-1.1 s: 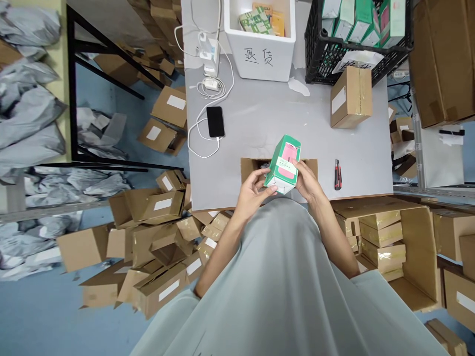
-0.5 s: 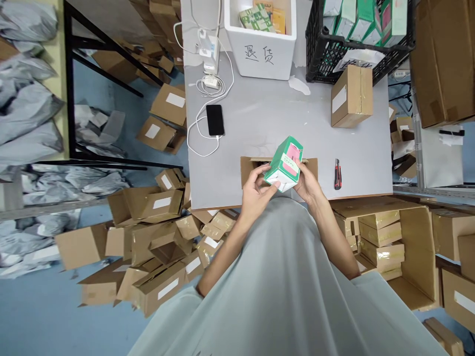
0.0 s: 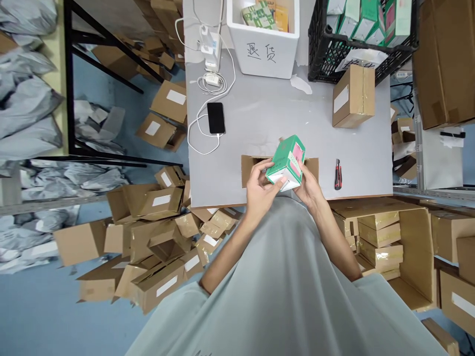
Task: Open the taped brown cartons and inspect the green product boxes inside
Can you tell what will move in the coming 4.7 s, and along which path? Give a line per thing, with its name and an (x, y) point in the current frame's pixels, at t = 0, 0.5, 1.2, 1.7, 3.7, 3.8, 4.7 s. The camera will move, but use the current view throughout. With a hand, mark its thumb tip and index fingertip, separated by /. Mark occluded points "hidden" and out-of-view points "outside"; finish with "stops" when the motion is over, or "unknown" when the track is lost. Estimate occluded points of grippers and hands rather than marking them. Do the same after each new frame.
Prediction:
green product box with pink bottle picture: (286, 163) (291, 156) (290, 159) (293, 165) (288, 181) (282, 180) (287, 179)
left hand: (287, 179)/(273, 165) (283, 183)/(273, 162) (267, 169)/(273, 164) (271, 173)/(275, 169) (263, 207)/(265, 171) (264, 206)/(264, 171) (263, 197)/(265, 171)
right hand: (296, 159)/(290, 159) (296, 160)/(298, 147) (301, 161)/(331, 126) (313, 145)/(338, 113) (317, 176)/(319, 153) unknown

